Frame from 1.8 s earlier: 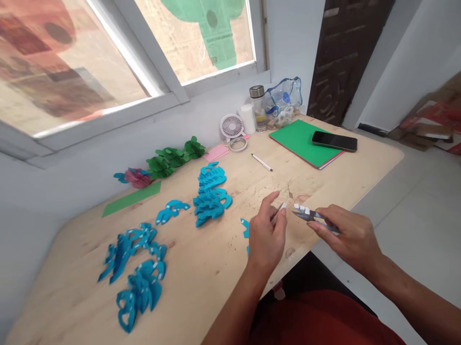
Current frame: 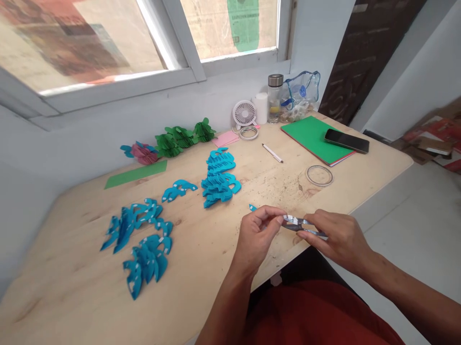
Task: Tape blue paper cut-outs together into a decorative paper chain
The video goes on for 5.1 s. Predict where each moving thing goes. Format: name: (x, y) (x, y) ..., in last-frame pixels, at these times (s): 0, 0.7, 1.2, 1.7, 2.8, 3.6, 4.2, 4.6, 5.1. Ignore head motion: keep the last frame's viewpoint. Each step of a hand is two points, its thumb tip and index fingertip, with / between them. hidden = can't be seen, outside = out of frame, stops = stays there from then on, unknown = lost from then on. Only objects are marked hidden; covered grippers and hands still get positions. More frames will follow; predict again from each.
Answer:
grey-blue thread snips: (302, 227) (302, 225) (304, 226) (304, 226) (321, 208) (339, 184) (336, 188) stops
left hand: (285, 218)/(289, 219) (281, 213)/(281, 209) (289, 217)/(286, 208) (288, 215)/(285, 206) (277, 216)/(264, 204) (266, 225)/(252, 213) (258, 232)/(243, 217) (260, 232)/(244, 216) (250, 229)/(236, 216)
right hand: (301, 233)/(307, 229) (300, 232)/(307, 230) (300, 232)/(307, 231) (300, 233)/(307, 231) (317, 212)/(321, 209) (331, 184)/(337, 182) (267, 234)/(263, 235) (266, 232)/(264, 237) (271, 219)/(269, 221)

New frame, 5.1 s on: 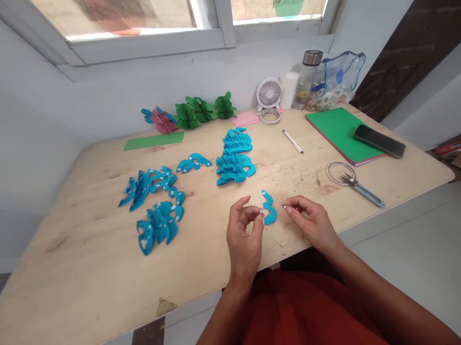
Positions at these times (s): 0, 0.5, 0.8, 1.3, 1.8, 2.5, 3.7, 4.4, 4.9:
curved blue paper cut-out: (269, 207) (268, 207) (268, 207) (269, 207) (276, 209) (284, 218) (281, 225) (283, 232) (283, 233)
left hand: (264, 215)/(251, 199) (261, 218)/(250, 202) (258, 216)/(245, 202) (271, 219)/(274, 222) (275, 215)/(280, 219) (284, 219)/(289, 232) (286, 222)/(284, 236) (286, 232)/(288, 243) (288, 232)/(288, 242)
right hand: (286, 209)/(283, 210) (274, 214)/(271, 205) (271, 212)/(270, 204) (275, 215)/(278, 211) (282, 219)/(284, 222) (292, 218)/(291, 223) (295, 227)/(289, 237) (298, 242)/(295, 248) (296, 241)/(297, 246)

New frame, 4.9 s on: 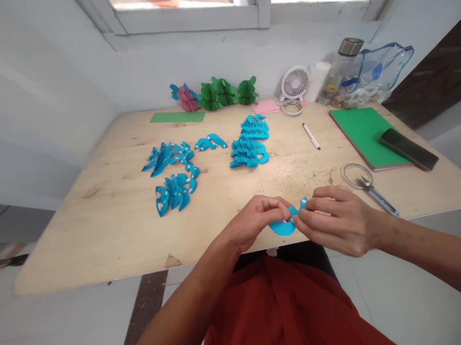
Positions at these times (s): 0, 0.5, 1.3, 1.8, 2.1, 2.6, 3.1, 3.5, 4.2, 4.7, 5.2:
curved blue paper cut-out: (290, 217) (289, 215) (290, 202) (292, 203) (282, 203) (273, 207) (277, 208) (285, 211) (284, 214) (280, 205) (280, 196)
left hand: (294, 217)/(293, 226) (298, 221)/(292, 225) (296, 209)/(294, 216) (290, 207)/(293, 205) (283, 201)/(286, 205) (273, 202)/(273, 210) (277, 203)/(274, 214) (285, 206)/(281, 219) (284, 208)/(280, 224) (279, 200)/(280, 207) (284, 197)/(284, 196)
right hand: (301, 227)/(300, 233) (304, 221)/(300, 225) (309, 207)/(304, 211) (297, 207)/(301, 216) (295, 209)/(295, 215) (299, 202)/(293, 200) (299, 202)/(292, 203) (303, 202)/(296, 202) (300, 196)/(297, 202) (303, 189)/(304, 197) (297, 210)/(295, 213)

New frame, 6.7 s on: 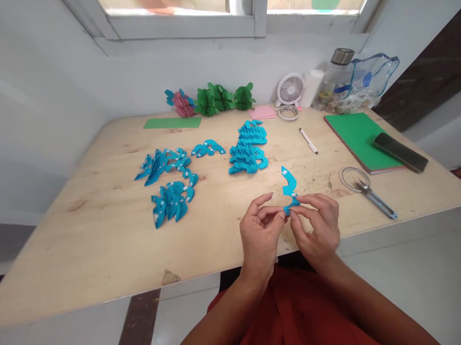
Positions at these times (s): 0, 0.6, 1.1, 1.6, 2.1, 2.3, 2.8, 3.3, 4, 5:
curved blue paper cut-out: (290, 193) (292, 191) (291, 191) (289, 190) (284, 192) (283, 191) (292, 192) (297, 194) (287, 199) (278, 208)
left hand: (286, 211)/(273, 196) (288, 210)/(275, 195) (287, 211)/(275, 197) (286, 211)/(275, 199) (285, 210)/(274, 199) (284, 210)/(273, 199) (286, 210)/(272, 195) (288, 212)/(272, 191) (279, 212)/(263, 191) (284, 203)/(263, 183)
right hand: (295, 210)/(292, 211) (294, 211)/(289, 211) (295, 211)/(291, 213) (291, 212)/(288, 213) (291, 214)/(286, 212) (291, 217)/(285, 211) (298, 207)/(294, 202) (298, 209)/(293, 217) (287, 211)/(288, 221) (282, 227)/(282, 239)

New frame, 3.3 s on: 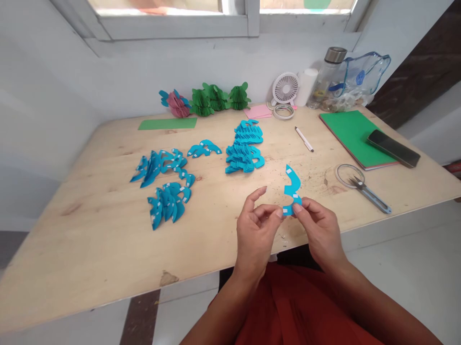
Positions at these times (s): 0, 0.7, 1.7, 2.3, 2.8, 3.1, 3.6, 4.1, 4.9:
curved blue paper cut-out: (292, 192) (283, 197) (274, 205) (287, 225) (287, 233) (287, 232) (294, 226) (285, 225) (273, 219)
left hand: (284, 209)/(268, 189) (275, 209)/(259, 189) (280, 201)/(259, 182) (293, 214)/(273, 191) (295, 223)/(282, 197) (294, 224)/(283, 198) (299, 222)/(290, 200) (291, 220)/(279, 194) (275, 207)/(277, 207)
right hand: (293, 206)/(289, 214) (283, 209)/(284, 218) (278, 224)/(279, 236) (290, 195)/(284, 196) (284, 196)/(285, 198) (286, 196)/(286, 200) (293, 199)/(297, 204) (292, 199)/(297, 205) (278, 206)/(278, 211)

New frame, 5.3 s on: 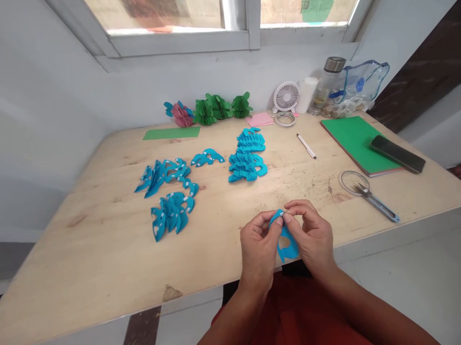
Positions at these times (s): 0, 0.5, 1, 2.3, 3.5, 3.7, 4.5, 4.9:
curved blue paper cut-out: (285, 236) (290, 236) (286, 236) (295, 230) stops
left hand: (286, 218)/(287, 215) (290, 217)/(293, 214) (284, 217)/(287, 216) (300, 225)/(297, 219) (302, 226)/(298, 229) stops
right hand: (286, 216)/(286, 220) (291, 217)/(291, 220) (289, 218)/(285, 221) (300, 215)/(298, 220) (369, 193)/(359, 192) (367, 193)/(358, 193) (370, 193)/(366, 194) (375, 190)/(371, 189)

